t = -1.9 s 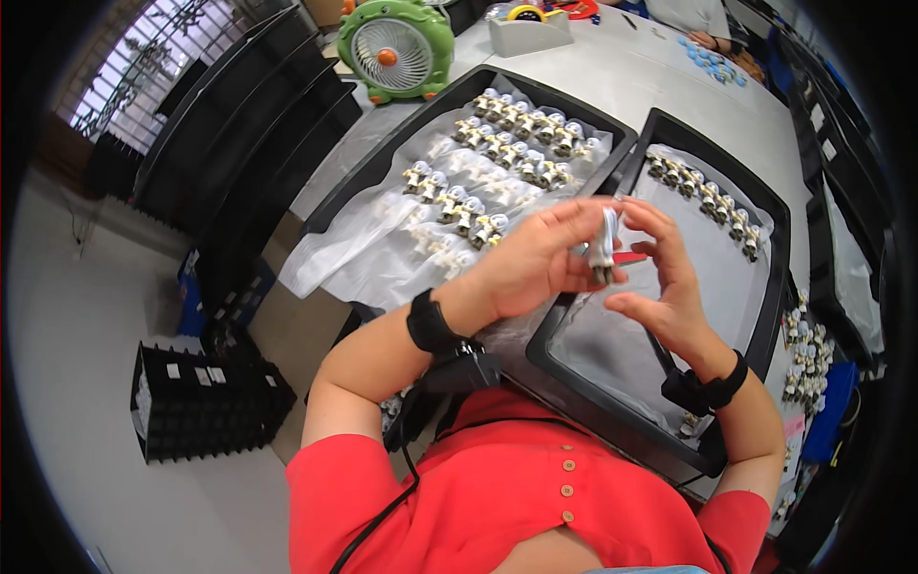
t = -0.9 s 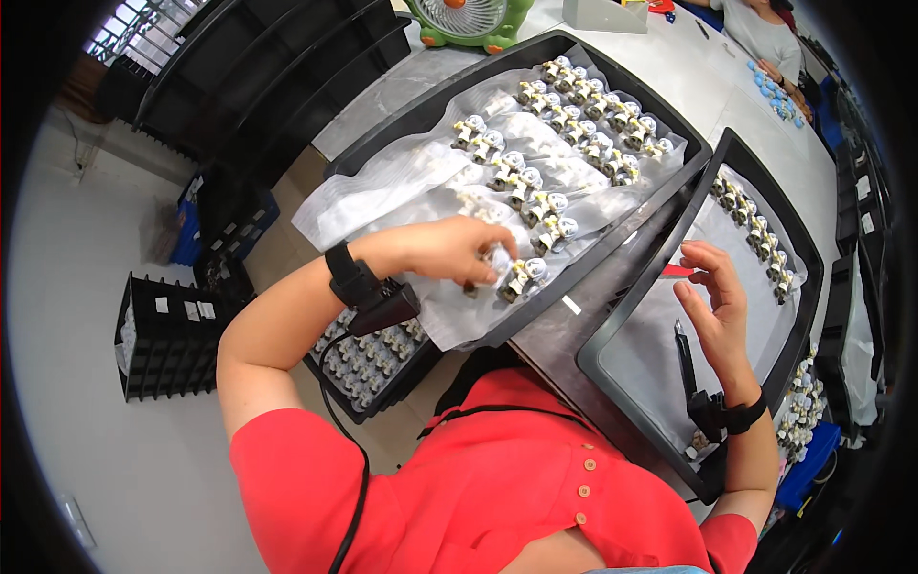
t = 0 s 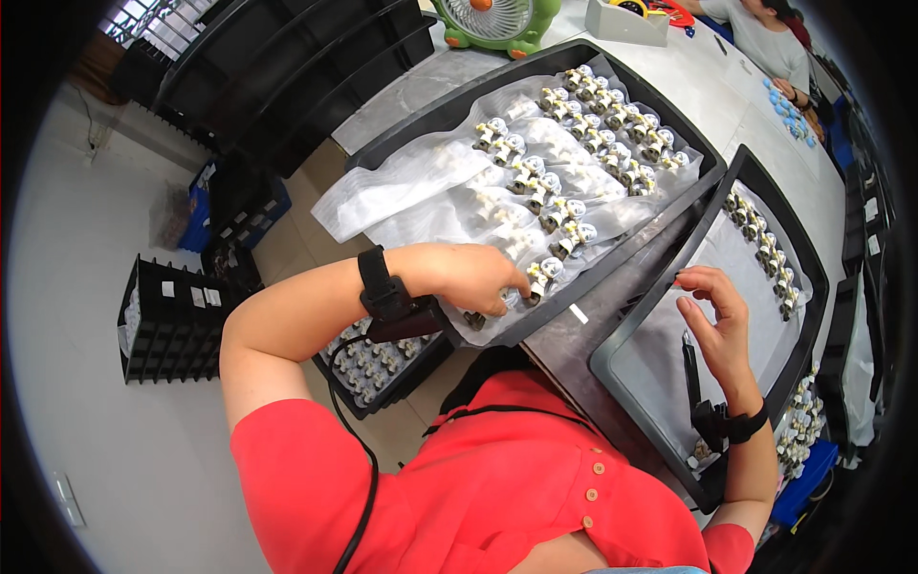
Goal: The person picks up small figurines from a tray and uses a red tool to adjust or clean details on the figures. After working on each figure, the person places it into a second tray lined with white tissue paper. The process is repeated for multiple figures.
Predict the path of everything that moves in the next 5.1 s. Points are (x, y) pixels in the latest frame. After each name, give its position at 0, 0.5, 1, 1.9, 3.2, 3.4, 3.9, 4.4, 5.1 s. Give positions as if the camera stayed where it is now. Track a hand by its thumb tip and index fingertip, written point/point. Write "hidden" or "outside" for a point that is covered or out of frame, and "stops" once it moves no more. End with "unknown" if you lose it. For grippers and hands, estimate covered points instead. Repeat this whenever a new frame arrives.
white and gold figurine: (488, 309) (474, 282) (475, 281) (493, 282) (480, 279) (484, 291) hidden hidden hidden
white and gold figurine: (572, 238) (572, 238) (572, 238) (572, 238) (586, 246) (597, 198) (586, 241) stops
white tissue paper sheet: (423, 198) (420, 196) (419, 196) (418, 199) (416, 195) (418, 193) (422, 196) (427, 206) (469, 233)
left hand: (501, 312)/(526, 297) (481, 286)/(502, 261) (479, 280)/(502, 266) (469, 287)/(481, 280) (520, 267)/(523, 266) (524, 282)/(527, 283) (521, 308)/(524, 307) (509, 317)/(527, 308) (441, 204)/(448, 188)
right hand: (684, 301)/(684, 281) (687, 301)/(686, 283) (684, 305)/(686, 287) (646, 310)/(637, 285) (601, 250)/(588, 237) (611, 206)/(598, 188) (603, 244)/(589, 232) (605, 240)/(599, 228) (519, 307)/(544, 304)

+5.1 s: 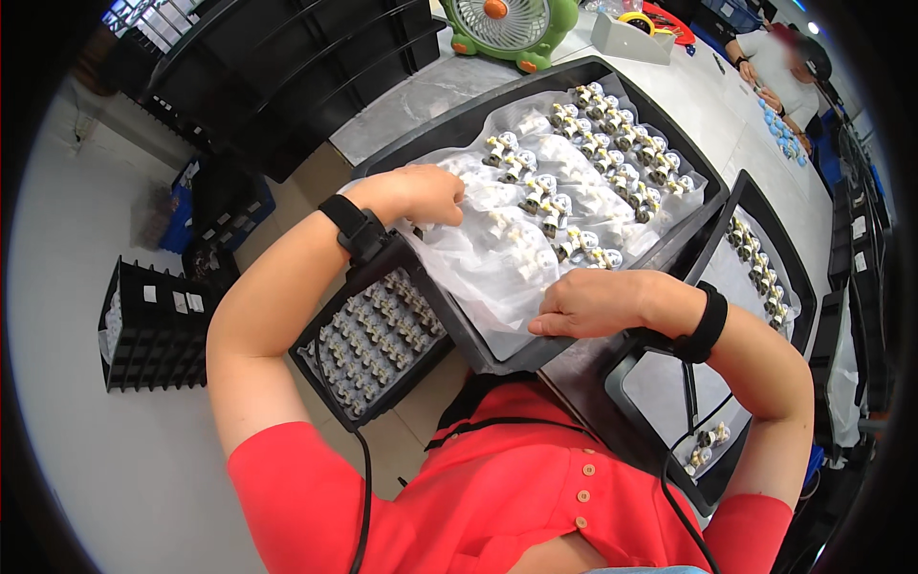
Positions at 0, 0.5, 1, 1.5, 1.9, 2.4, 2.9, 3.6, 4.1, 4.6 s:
white and gold figurine: hidden hidden (512, 274) (513, 289) (512, 312) (514, 317) (582, 255) (593, 185) (575, 207) (554, 207)
white tissue paper sheet: (480, 251) (487, 256) (481, 294) (462, 220) stops
left hand: (450, 218)/(455, 201) (459, 240)/(441, 222) (522, 299)/(522, 259) (515, 307)/(536, 281) (501, 332)/(526, 311) (504, 338)/(524, 311) (593, 269)/(585, 236) (549, 210)/(532, 173) (550, 214)/(539, 174) (542, 206)/(528, 169)
right hand: (532, 328)/(553, 324) (498, 348)/(536, 348) (565, 348)/(544, 323) (660, 368)/(646, 336) (688, 373)/(678, 336) (690, 375)/(683, 335) (644, 278)/(625, 230) (603, 194)/(589, 170) (591, 211)/(584, 198) (567, 227)/(566, 192)

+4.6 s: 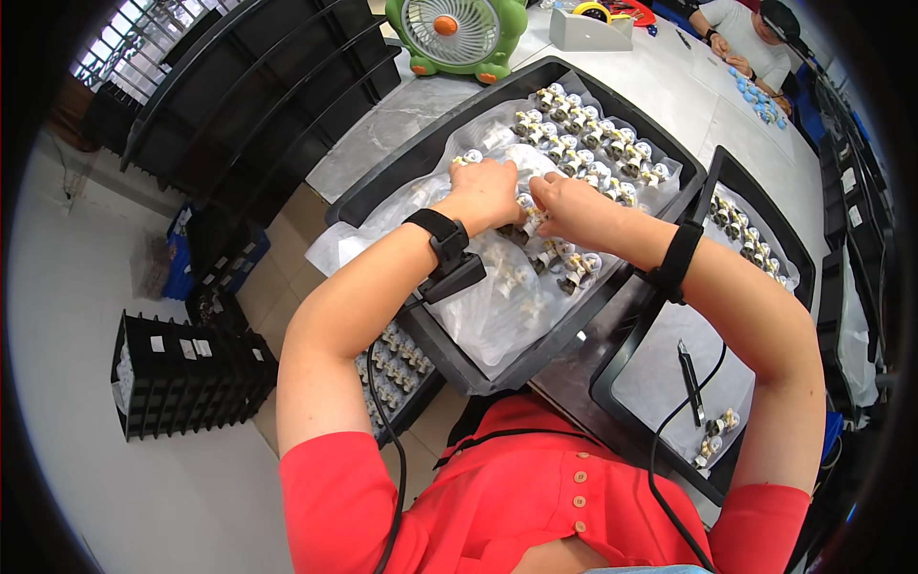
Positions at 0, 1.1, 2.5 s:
left hand: (518, 219)/(500, 183) (484, 340)/(498, 308) (538, 237)/(537, 215)
right hand: (545, 235)/(540, 201) (556, 225)/(544, 217) (590, 246)/(581, 227)

